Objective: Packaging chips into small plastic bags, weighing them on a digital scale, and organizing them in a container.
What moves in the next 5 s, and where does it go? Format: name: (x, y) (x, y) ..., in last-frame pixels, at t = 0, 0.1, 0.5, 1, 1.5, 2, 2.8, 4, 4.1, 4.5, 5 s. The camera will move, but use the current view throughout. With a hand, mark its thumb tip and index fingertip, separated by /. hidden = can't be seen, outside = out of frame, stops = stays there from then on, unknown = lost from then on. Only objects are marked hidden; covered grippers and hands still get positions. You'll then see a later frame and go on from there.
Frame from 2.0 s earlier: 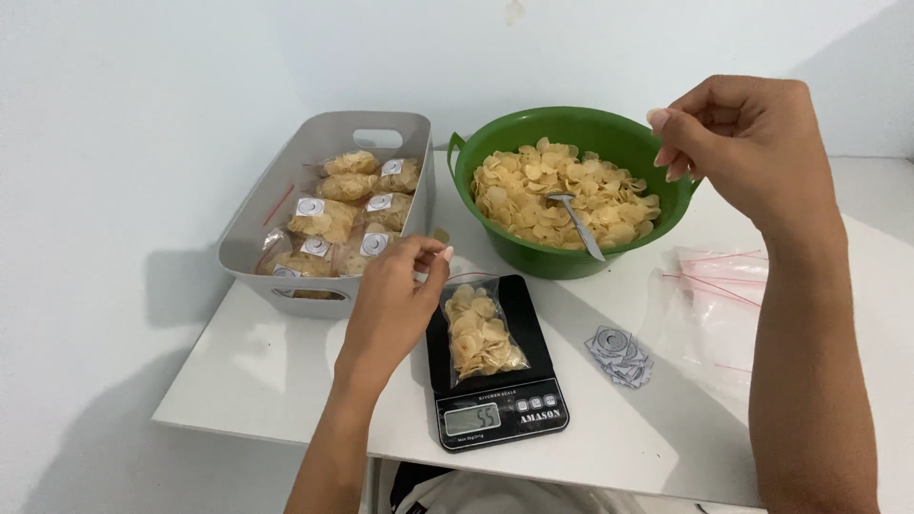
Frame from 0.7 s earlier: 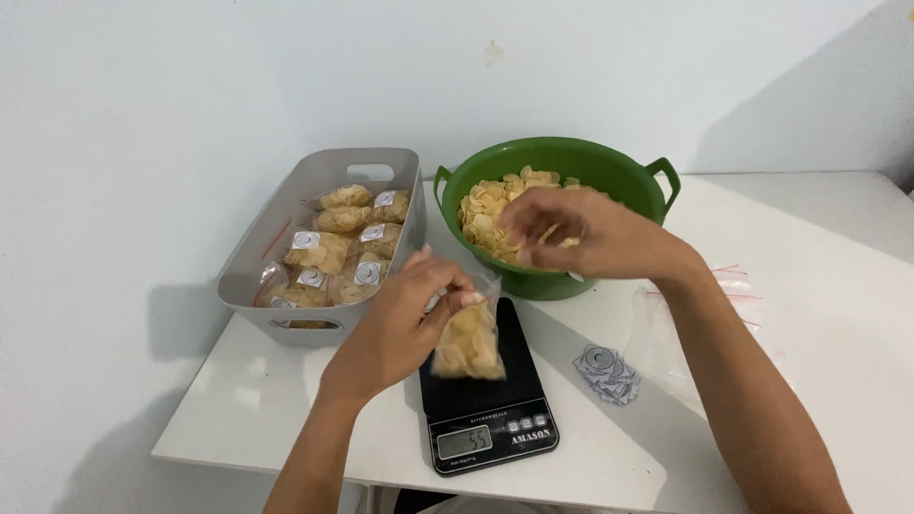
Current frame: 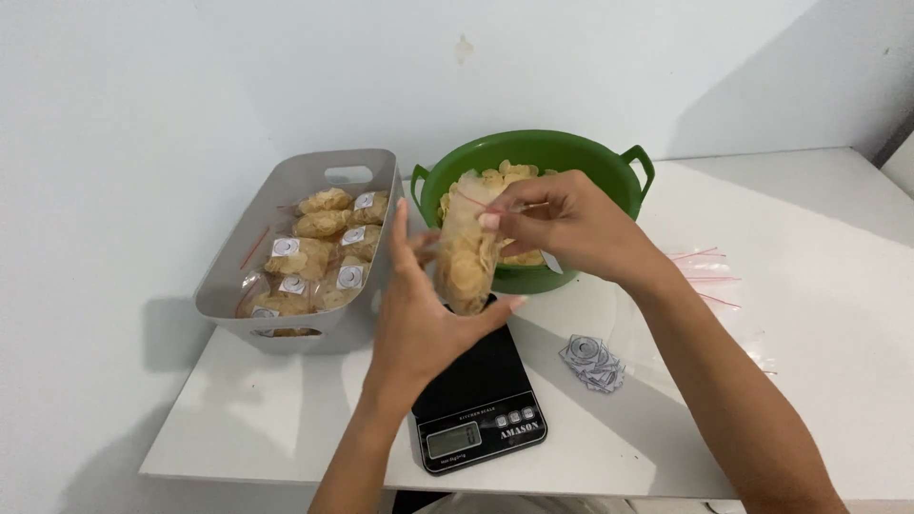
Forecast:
clear zip bag filled with chips: (467, 250) (464, 254) (444, 276) (434, 291) (429, 293) (444, 157) (454, 212) (440, 218) stops
small white paper label with round logo: hidden hidden hidden (584, 349) (580, 350) (512, 150) (464, 156) (436, 223) stops
left hand: (525, 309)/(392, 203) (508, 307)/(401, 215) (471, 331)/(414, 266) (456, 338)/(395, 283) (447, 338)/(391, 278) (470, 210)/(391, 149) (470, 252)/(411, 202) (473, 252)/(406, 202) (471, 250)/(403, 201) stops
right hand: (487, 225)/(476, 231) (480, 230)/(472, 235) (540, 235)/(544, 237) (585, 350)/(587, 324) (585, 354)/(584, 343) (520, 168)/(530, 124) (496, 155)/(475, 153) (449, 217)/(445, 210) (448, 218)/(442, 217) (454, 215)/(447, 207) (446, 216)/(447, 204)

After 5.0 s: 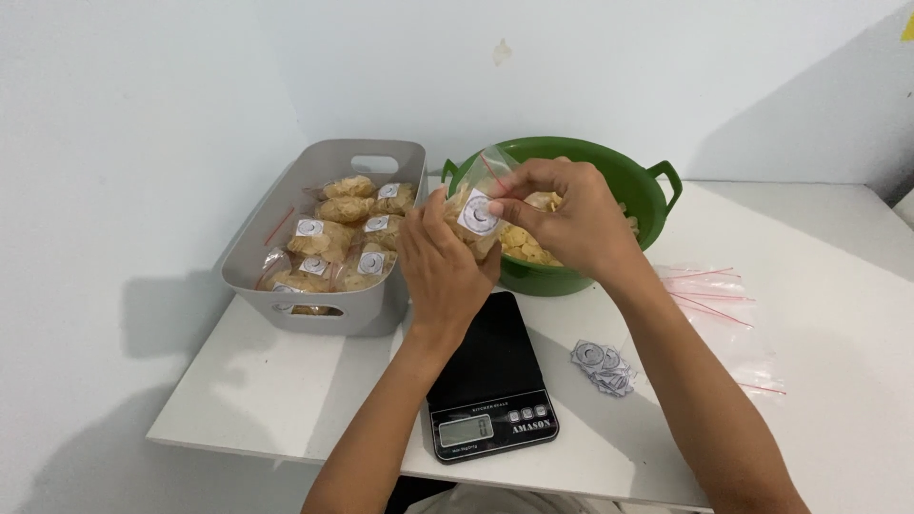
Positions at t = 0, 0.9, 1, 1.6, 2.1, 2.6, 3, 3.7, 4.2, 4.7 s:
clear zip bag filled with chips: (478, 211) (477, 211) (478, 210) (476, 213) (461, 200) (468, 201) (462, 200) (466, 205) (475, 210) (488, 254)
small white paper label with round logo: (480, 213) (473, 217) (474, 216) (468, 236) (449, 227) (461, 229) (454, 228) (459, 235) (471, 239) (491, 282)
left hand: (496, 242)/(440, 190) (494, 236)/(440, 190) (495, 236)/(439, 191) (493, 236)/(438, 186) (485, 233)/(399, 188) (493, 233)/(404, 190) (487, 231)/(399, 192) (489, 235)/(402, 191) (508, 236)/(413, 188) (455, 211)/(474, 221)
right hand: (491, 208)/(492, 196) (496, 200)/(489, 191) (489, 211)/(485, 197) (497, 214)/(490, 206) (513, 179)/(519, 160) (520, 176)/(521, 182) (513, 166)/(510, 166) (504, 179)/(507, 175) (495, 177)/(500, 179) (498, 221)/(493, 219)

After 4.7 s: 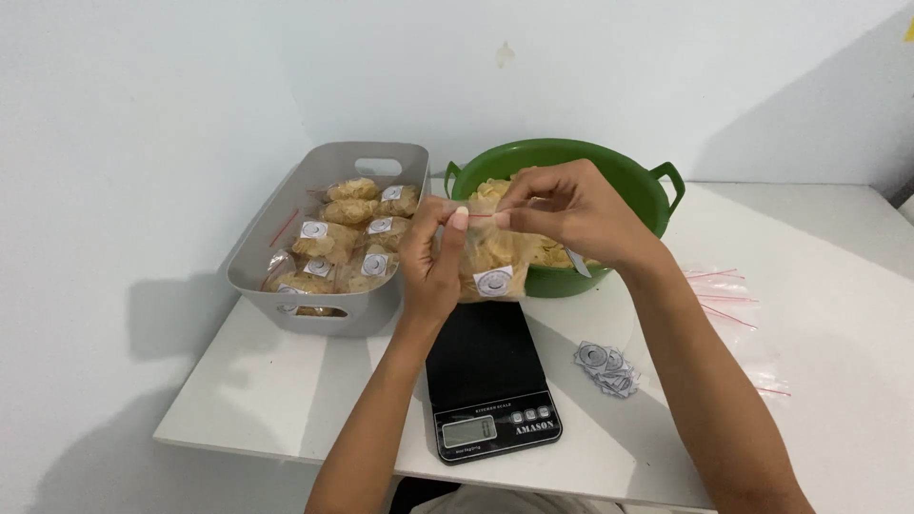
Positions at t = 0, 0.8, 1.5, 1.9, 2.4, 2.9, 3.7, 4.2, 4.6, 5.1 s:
clear zip bag filled with chips: (490, 254) (492, 265) (492, 273) (475, 257) (491, 238) (382, 188) (357, 244) (371, 250) (361, 246) (361, 246)
small white paper label with round logo: (493, 281) (489, 292) (488, 302) (470, 287) (487, 265) (395, 203) (366, 233) (376, 242) stops
left hand: (457, 211)/(476, 221) (454, 210)/(472, 234) (462, 217)/(472, 250) (429, 205)/(448, 241) (443, 197)/(465, 217) (381, 179)/(356, 174) (340, 226)/(343, 219) (370, 205)/(340, 200) (522, 261)/(516, 260) (510, 263)/(505, 262)
right hand: (500, 221)/(495, 219) (485, 227)/(482, 226) (480, 244)/(482, 243) (512, 231)/(512, 231) (520, 201)/(514, 198) (595, 123)/(567, 108) (556, 163)/(549, 145) (656, 175)/(652, 165) (722, 295)/(702, 285) (698, 305)/(699, 285)

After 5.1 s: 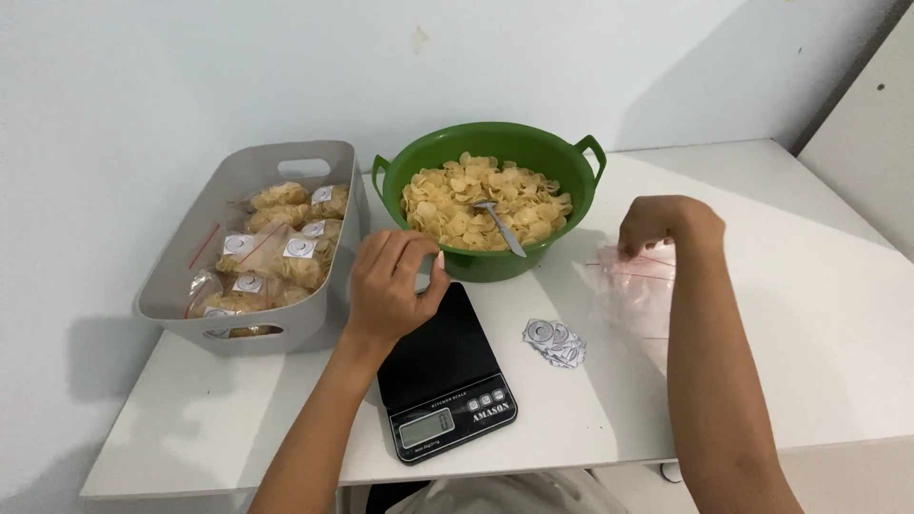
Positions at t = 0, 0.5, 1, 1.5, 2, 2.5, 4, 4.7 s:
clear zip bag with red seal line: (638, 286) (629, 249) (417, 231) (435, 255) (418, 225) (418, 244) (388, 244) (384, 246)
metal spoon: (501, 226) (501, 226) (501, 226) hidden hidden hidden (490, 221) (467, 181)
left hand: (440, 254)/(437, 254) (440, 274)/(426, 271) (467, 267)/(415, 272) (461, 256)/(430, 261) (385, 241)/(389, 223) (470, 284)/(362, 187) (417, 235)/(367, 207) (421, 239)/(382, 206)
right hand: (629, 270)/(629, 251) (610, 219)/(609, 217) (447, 246)/(447, 226) (405, 260)/(419, 244) (449, 219)/(448, 208) (427, 243)/(412, 241) (481, 244)/(520, 250) (473, 164)/(466, 165)

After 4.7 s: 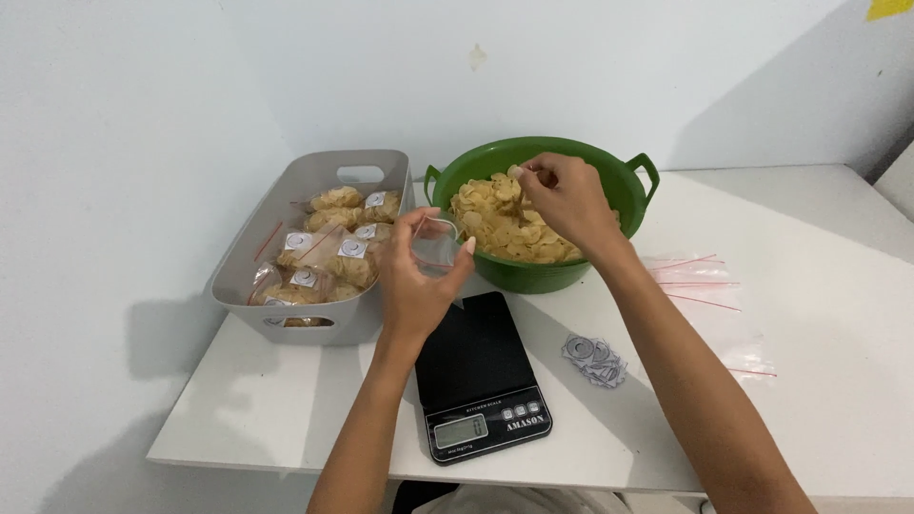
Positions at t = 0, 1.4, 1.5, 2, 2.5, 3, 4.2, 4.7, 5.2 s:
clear zip bag with red seal line: (437, 250) (447, 260) (447, 263) (458, 258) (463, 184) (433, 184) (439, 185) (446, 195) (449, 198)
metal spoon: (520, 193) (490, 217) (484, 235) (492, 219) (627, 106) (521, 193) (545, 182) (581, 190) (545, 194)
left hand: (472, 245)/(438, 212) (485, 263)/(460, 223) (484, 260)/(460, 226) (504, 251)/(479, 213) (491, 205)/(475, 174) (471, 202)/(441, 168) (470, 208)/(446, 170) (475, 220)/(441, 198) (483, 230)/(444, 196)
right hand: (526, 176)/(519, 177) (522, 158)/(500, 186) (500, 183)/(489, 210) (514, 167)/(502, 200) (714, 55)/(691, 95) (546, 126)/(529, 153) (565, 139)/(564, 153) (629, 124)/(614, 135) (573, 165)/(560, 174)

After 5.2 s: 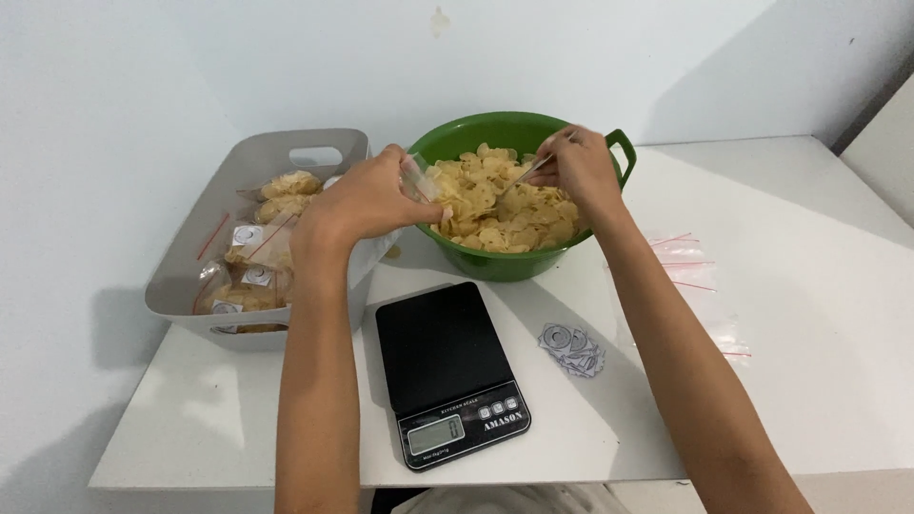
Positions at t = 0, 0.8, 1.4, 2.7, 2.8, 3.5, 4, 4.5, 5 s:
clear zip bag with red seal line: (414, 186) (414, 184) (459, 193) (395, 178) (385, 193) stops
metal spoon: (520, 177) (517, 178) (534, 145) (559, 114) (547, 151) (474, 177) (463, 188) (451, 214) (448, 227)
left hand: (454, 222)/(408, 183) (450, 214)/(401, 184) (492, 223)/(437, 184) (445, 163)/(408, 135) (436, 169)/(400, 142) (430, 172)/(398, 142) (438, 181)/(396, 147) stops
right hand: (549, 144)/(535, 155) (560, 150)/(542, 158) (604, 106)/(582, 113) (617, 65)/(602, 85) (592, 95)/(575, 118) (493, 131)/(488, 156) (475, 152)/(465, 171) (448, 185)/(451, 192) (453, 233)/(449, 227)

